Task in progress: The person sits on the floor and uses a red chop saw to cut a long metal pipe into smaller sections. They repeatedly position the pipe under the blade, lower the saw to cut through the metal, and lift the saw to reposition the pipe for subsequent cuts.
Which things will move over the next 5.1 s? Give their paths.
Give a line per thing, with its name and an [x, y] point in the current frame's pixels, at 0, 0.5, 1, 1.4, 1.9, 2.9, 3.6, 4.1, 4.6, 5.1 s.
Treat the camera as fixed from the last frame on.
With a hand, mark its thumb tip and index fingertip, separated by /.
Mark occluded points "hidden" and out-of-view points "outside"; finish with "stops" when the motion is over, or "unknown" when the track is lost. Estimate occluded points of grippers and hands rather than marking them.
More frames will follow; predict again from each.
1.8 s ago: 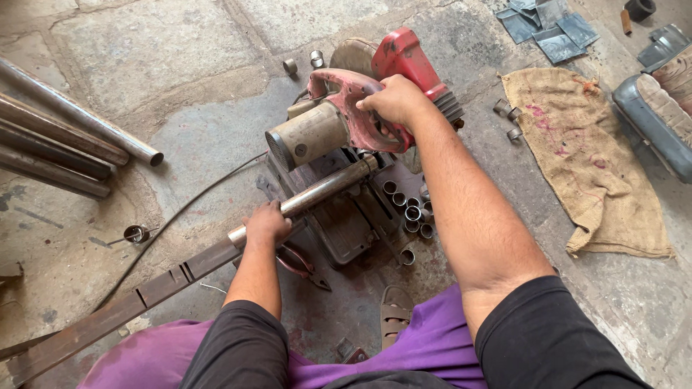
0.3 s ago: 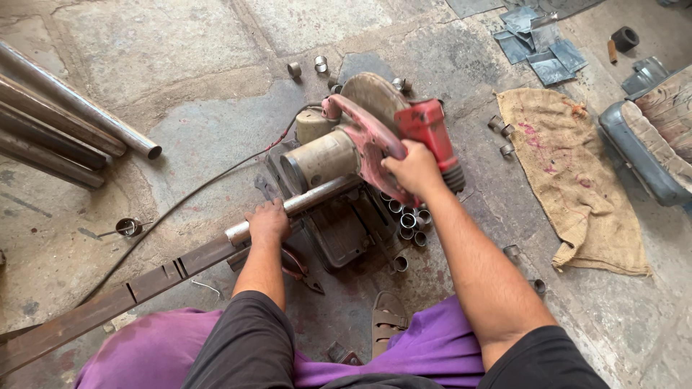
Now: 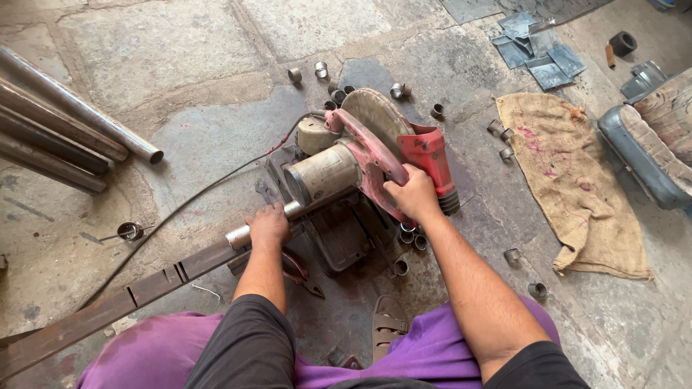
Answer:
red chop saw: [365, 164] [365, 167] [365, 168] [365, 168] [366, 169] [367, 171] [365, 99] stops
shiny metal pipe: [296, 209] [294, 210] [294, 210] [294, 210] [295, 210] [295, 208] [294, 187] [328, 196] [309, 195] [309, 195]
left hand: [281, 223]/[278, 210] [280, 225]/[277, 210] [280, 226]/[278, 209] [281, 225]/[278, 208] [281, 223]/[278, 208] [282, 223]/[279, 208] [286, 209]/[273, 188] [312, 213]/[311, 192] [294, 214]/[291, 192] [297, 213]/[292, 195]
right hand: [386, 182]/[395, 176] [385, 188]/[393, 179] [385, 192]/[393, 183] [386, 192]/[393, 184] [386, 193]/[392, 183] [385, 194]/[392, 182] [363, 88]/[371, 90] [364, 90]/[372, 93] [365, 90]/[371, 94] [365, 98]/[370, 101]

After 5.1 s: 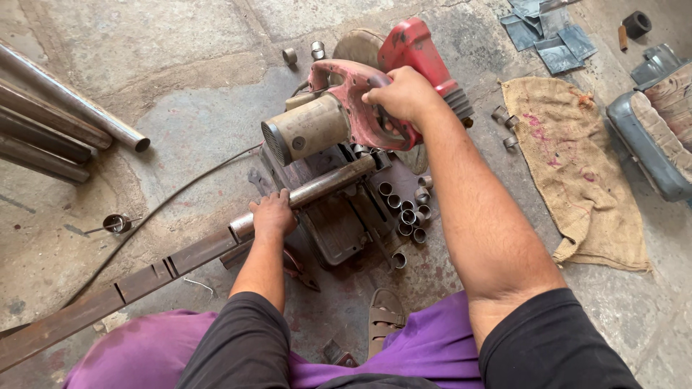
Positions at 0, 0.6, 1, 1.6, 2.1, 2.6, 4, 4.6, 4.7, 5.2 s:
red chop saw: [362, 104] [366, 144] [367, 154] [367, 158] [368, 159] [369, 161] stops
right hand: [366, 99]/[371, 102] [383, 164]/[393, 161] [384, 177]/[395, 170] [385, 184]/[394, 175] [386, 186]/[394, 177] [386, 187]/[393, 176] [386, 190]/[394, 179] stops

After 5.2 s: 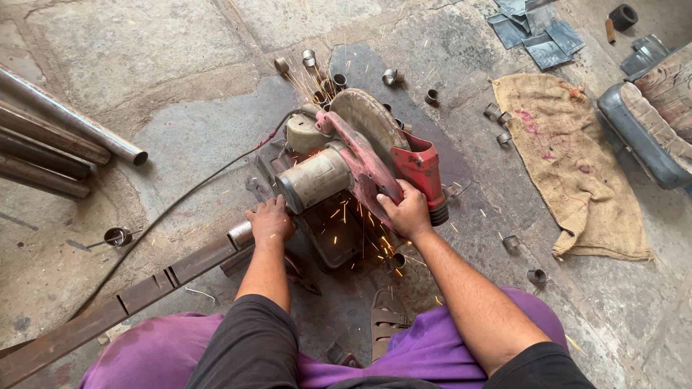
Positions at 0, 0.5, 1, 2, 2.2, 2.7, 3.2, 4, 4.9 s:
red chop saw: [362, 170] [362, 171] [362, 173] [363, 174] [364, 175] [359, 142] [354, 111] [352, 114] [356, 137]
shiny metal pipe: [294, 209] [294, 208] [295, 207] [294, 207] [294, 206] [303, 196] stops
right hand: [380, 197]/[387, 185] [380, 199]/[386, 187] [380, 200]/[386, 190] [380, 204]/[388, 192] [380, 203]/[389, 190] [377, 156]/[382, 147] [364, 109]/[367, 110] [362, 112]/[365, 111] [376, 149]/[381, 148]

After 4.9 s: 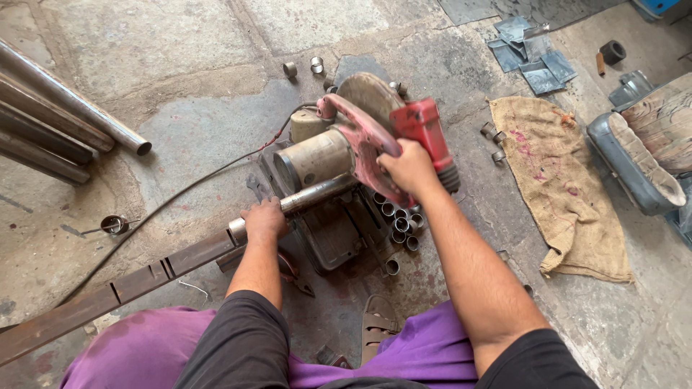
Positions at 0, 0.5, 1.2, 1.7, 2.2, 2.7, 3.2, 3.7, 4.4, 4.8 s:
red chop saw: [362, 147] [362, 162] [362, 166] [362, 166] [363, 167] [363, 168] [363, 170] stops
right hand: [381, 159]/[386, 159] [380, 186]/[388, 179] [380, 191]/[389, 182] [381, 191]/[388, 183] [381, 192]/[388, 184] [381, 194]/[388, 185] [381, 195]/[389, 186] [382, 197]/[388, 190] stops

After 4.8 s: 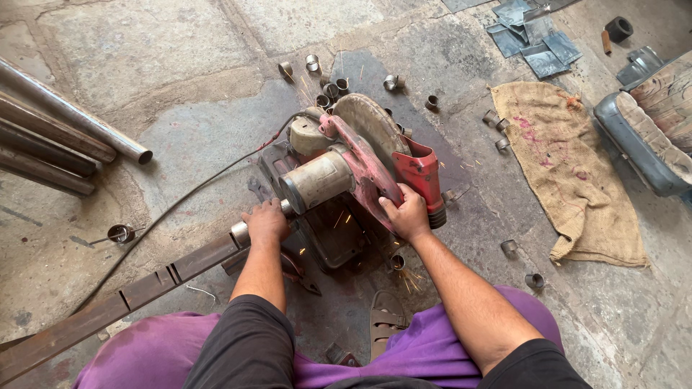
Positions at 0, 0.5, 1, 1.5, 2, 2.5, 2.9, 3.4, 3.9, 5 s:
red chop saw: [363, 172] [362, 171] [356, 125] [358, 122] [360, 134] [361, 160] [361, 163] stops
shiny metal pipe: [291, 205] [289, 205] [302, 199] [304, 198] [300, 200] [293, 204] stops
right hand: [382, 199]/[388, 190] [380, 199]/[388, 187] [369, 124]/[373, 123] [369, 126]/[373, 127] [375, 140]/[380, 139] [382, 178]/[390, 174] [382, 184]/[389, 176] [382, 187]/[390, 179] stops

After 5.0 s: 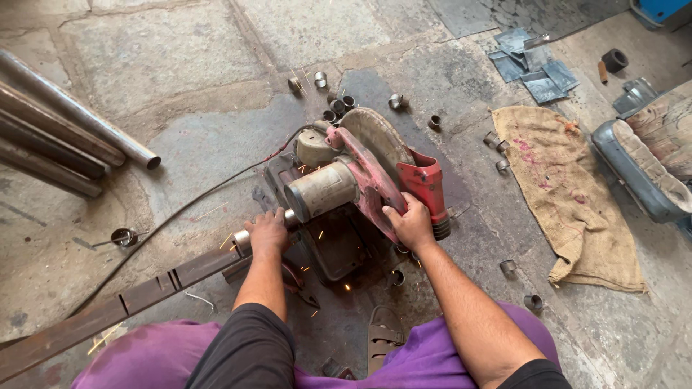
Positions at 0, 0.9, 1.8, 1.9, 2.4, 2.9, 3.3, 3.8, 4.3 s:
red chop saw: [368, 183] [365, 127] [360, 126] [358, 125] [359, 127] [358, 128] [357, 131] [360, 156] [362, 166]
shiny metal pipe: [293, 217] [303, 206] [310, 203] [308, 202] [309, 204] [311, 204] [308, 204] [307, 205] [305, 210]
left hand: [277, 227]/[281, 211] [281, 228]/[279, 205] [290, 222]/[291, 204] [290, 221]/[290, 205] [297, 224]/[289, 206] [283, 226]/[284, 207] stops
right hand: [386, 207]/[392, 199] [371, 119]/[375, 125] [369, 123]/[373, 127] [369, 122]/[373, 127] [368, 124]/[371, 129] [367, 125]/[370, 130] [367, 133]/[371, 133] [376, 169]/[383, 167] [378, 188]/[387, 182]

